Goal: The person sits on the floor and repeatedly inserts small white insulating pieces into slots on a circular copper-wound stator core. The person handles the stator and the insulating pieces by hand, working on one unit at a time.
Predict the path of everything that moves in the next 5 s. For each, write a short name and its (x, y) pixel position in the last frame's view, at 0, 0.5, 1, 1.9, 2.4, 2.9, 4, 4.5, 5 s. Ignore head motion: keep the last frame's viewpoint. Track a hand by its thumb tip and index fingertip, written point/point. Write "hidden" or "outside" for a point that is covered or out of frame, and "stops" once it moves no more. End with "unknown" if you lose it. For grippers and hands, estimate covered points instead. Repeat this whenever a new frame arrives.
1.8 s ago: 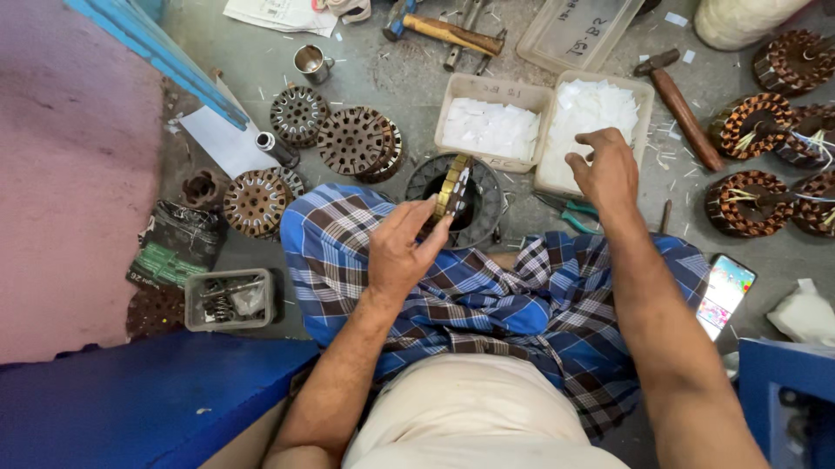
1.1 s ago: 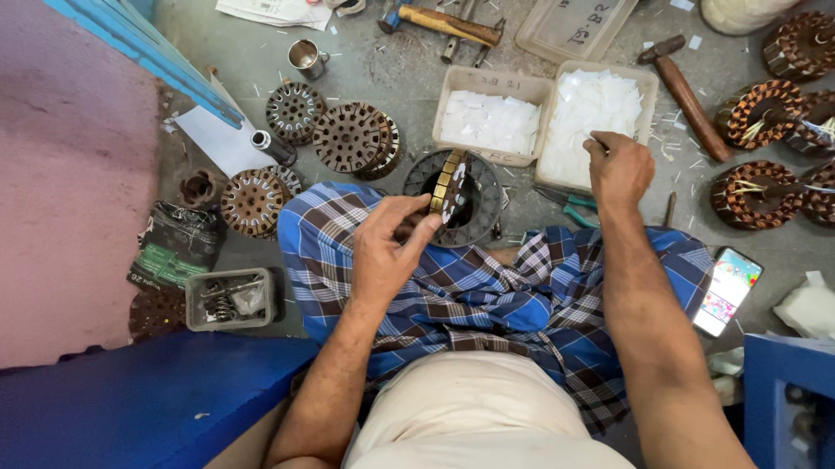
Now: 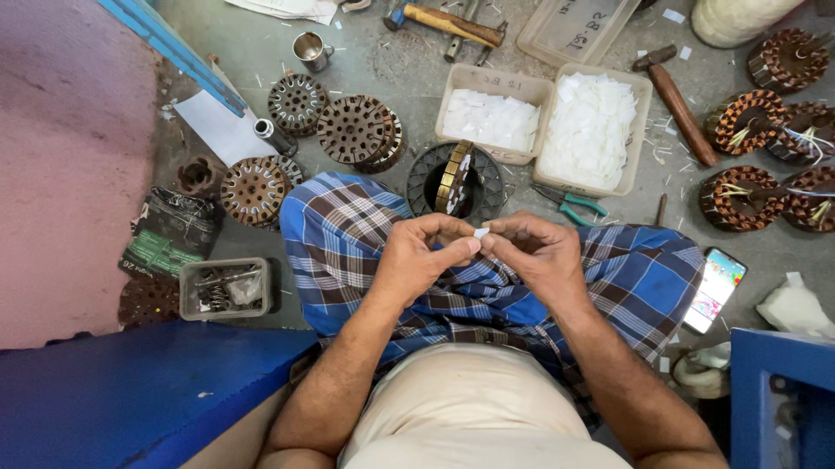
small white insulating piece: (480, 233) (469, 227) (473, 237) (461, 185) (457, 185) (456, 183) hidden hidden hidden
left hand: (475, 242)/(474, 232) (461, 233)/(462, 223) (467, 238)/(467, 233) (450, 207)/(439, 181) (446, 208)/(440, 181) (441, 198)/(435, 171) (441, 205)/(439, 180) (444, 208)/(440, 182) (448, 210)/(438, 180)
right hand: (489, 240)/(490, 229) (569, 169)/(580, 148) (483, 245)/(482, 234) (469, 190)/(470, 179) (462, 186)/(464, 183) (466, 188)/(468, 179) (458, 193)/(457, 185) stops

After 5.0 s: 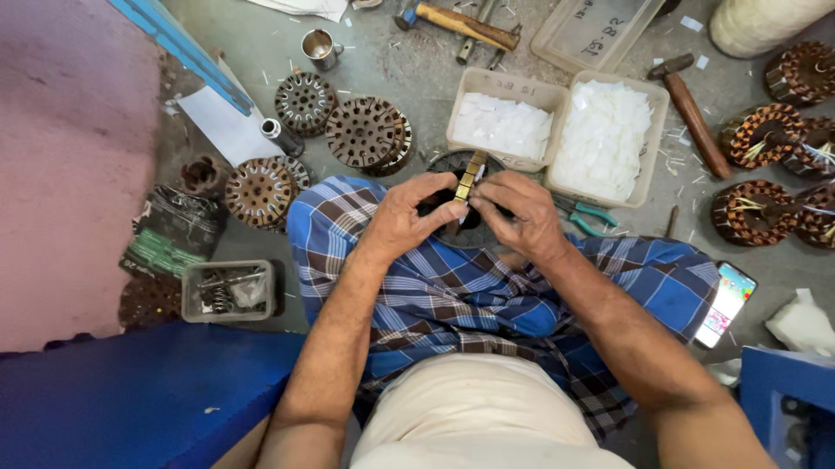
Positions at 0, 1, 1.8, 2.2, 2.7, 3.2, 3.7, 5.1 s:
round slotted stator core with white inserts: (467, 184) (432, 187) (294, 108) stops
round slotted brown stator core: (363, 130) (363, 130) (363, 130) (363, 130) (337, 140) (461, 152) (443, 190) (460, 186)
left hand: (460, 212)/(450, 182) (405, 186)/(406, 168) (368, 166)/(360, 163) (330, 158)/(332, 155) (300, 162)/(306, 157) (455, 188)/(435, 157) (450, 213)/(435, 191) (428, 193)/(425, 178)
right hand: (474, 201)/(476, 189) (422, 246)/(433, 141) (316, 138)/(274, 75) (315, 124)/(287, 63) (355, 172)/(315, 102) (447, 208)/(485, 102) (444, 237)/(454, 147) (508, 120)/(509, 113)

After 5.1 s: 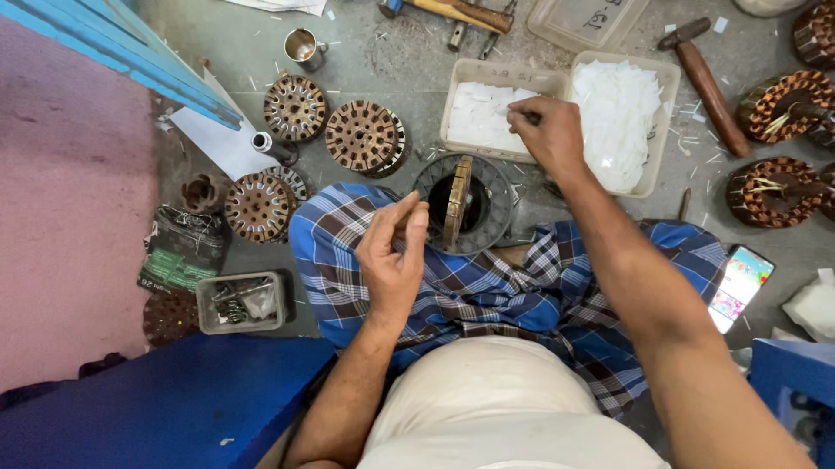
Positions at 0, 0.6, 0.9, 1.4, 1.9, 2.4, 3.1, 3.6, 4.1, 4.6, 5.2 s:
small white insulating piece: hidden hidden hidden hidden (499, 247) (482, 257) (468, 193) (469, 191) (470, 189) (468, 192) hidden
left hand: (423, 215)/(419, 198) (456, 248)/(453, 234) (413, 242)/(410, 225) (469, 253)/(469, 237) (488, 260)/(485, 247) (477, 265)/(474, 262) (450, 226)/(446, 194) (450, 229)/(452, 198) (451, 227)/(451, 199) (448, 222)/(448, 189) (452, 217)/(452, 191)
right hand: (509, 116)/(509, 107) (529, 158)/(533, 137) (595, 146)/(611, 126) (617, 143)/(642, 108) (511, 251)/(515, 208) (495, 259)/(492, 249) (479, 199)/(478, 188) (478, 195)/(475, 189) (475, 189)/(478, 184) (478, 194)/(480, 185) (472, 203)/(473, 193)

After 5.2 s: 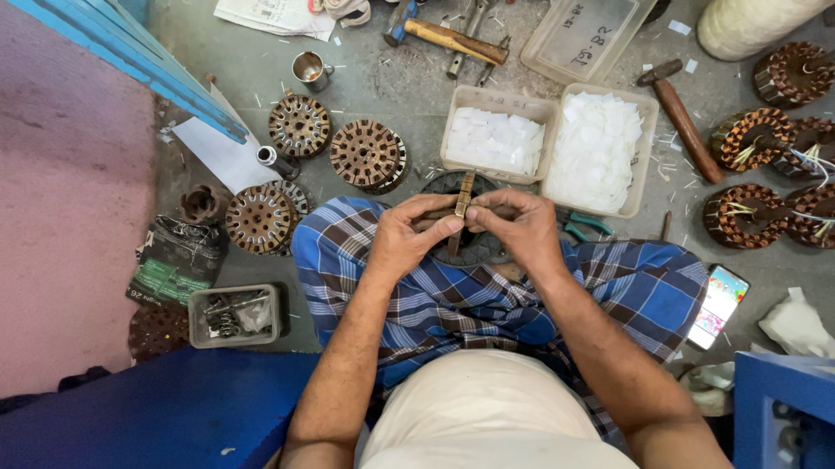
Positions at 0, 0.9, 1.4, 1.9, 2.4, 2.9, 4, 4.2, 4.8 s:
small white insulating piece: hidden hidden hidden hidden hidden hidden (621, 172) (548, 194) (486, 251)
left hand: (457, 222)/(456, 199) (471, 250)/(455, 214) (469, 239)/(455, 213) (456, 237)/(448, 219) (469, 242)/(455, 220) (452, 236)/(446, 224) (449, 235)/(442, 218) (442, 226)/(440, 225) (479, 258)/(478, 251)
right hand: (475, 211)/(475, 201) (569, 177)/(574, 164) (583, 182)/(590, 175) (549, 202)/(554, 192) (514, 217)/(514, 207) (607, 174)/(621, 155) (608, 171)/(614, 163) (558, 202)/(559, 190) (496, 253)/(497, 245)

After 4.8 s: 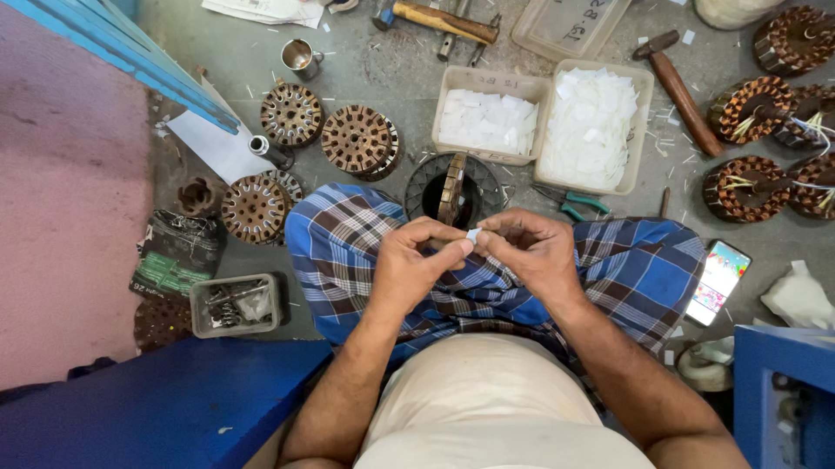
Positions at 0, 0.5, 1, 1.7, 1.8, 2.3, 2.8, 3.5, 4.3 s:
small white insulating piece: (472, 236) (467, 257) (461, 183) (458, 190) (458, 188) (458, 191) hidden hidden hidden
left hand: (466, 243)/(465, 236) (460, 249)/(455, 243) (439, 207)/(438, 188) (442, 211)/(443, 190) (442, 210)/(443, 190) (441, 212)/(442, 189) (442, 212)/(444, 193) (444, 214)/(443, 194) (454, 222)/(446, 199)
right hand: (483, 237)/(484, 229) (474, 274)/(469, 246) (473, 189)/(470, 178) (464, 195)/(463, 184) (462, 190)/(463, 186) (466, 192)/(465, 186) (463, 194)/(462, 191) (460, 205)/(461, 193) (571, 166)/(579, 157)

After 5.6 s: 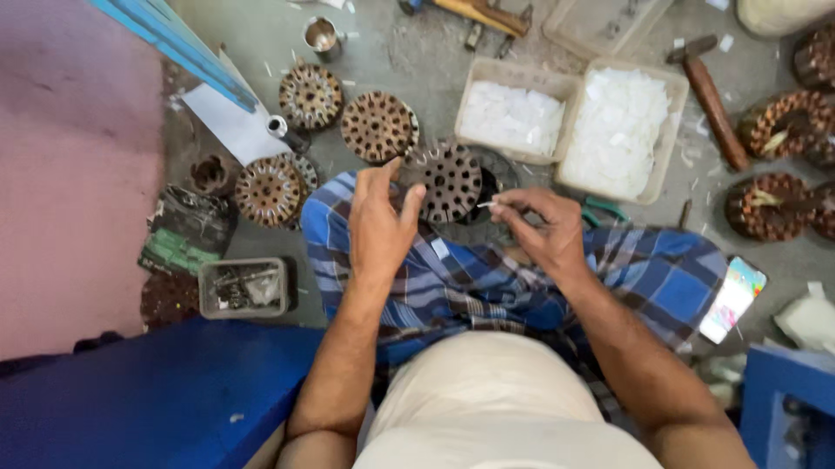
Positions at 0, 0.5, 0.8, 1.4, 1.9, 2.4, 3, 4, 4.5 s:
round slotted brown stator core: (444, 182) (458, 175) (470, 185) stops
small white insulating piece: (485, 205) (493, 195) (493, 196) (496, 209) (488, 230) (484, 249) (475, 186) (473, 179) hidden
left hand: (418, 195)/(397, 171) (458, 203)/(452, 168) (480, 209)/(470, 180) (465, 215)/(456, 204) (482, 238)/(482, 228) (481, 244)/(479, 238) (456, 200)/(459, 181) stops
right hand: (497, 209)/(496, 200) (502, 202)/(506, 193) (501, 202)/(506, 190) (506, 212)/(508, 201) (499, 237)/(500, 225) (491, 250)/(494, 238) (483, 191)/(482, 182) (475, 185)/(475, 180) (481, 187)/(480, 181)

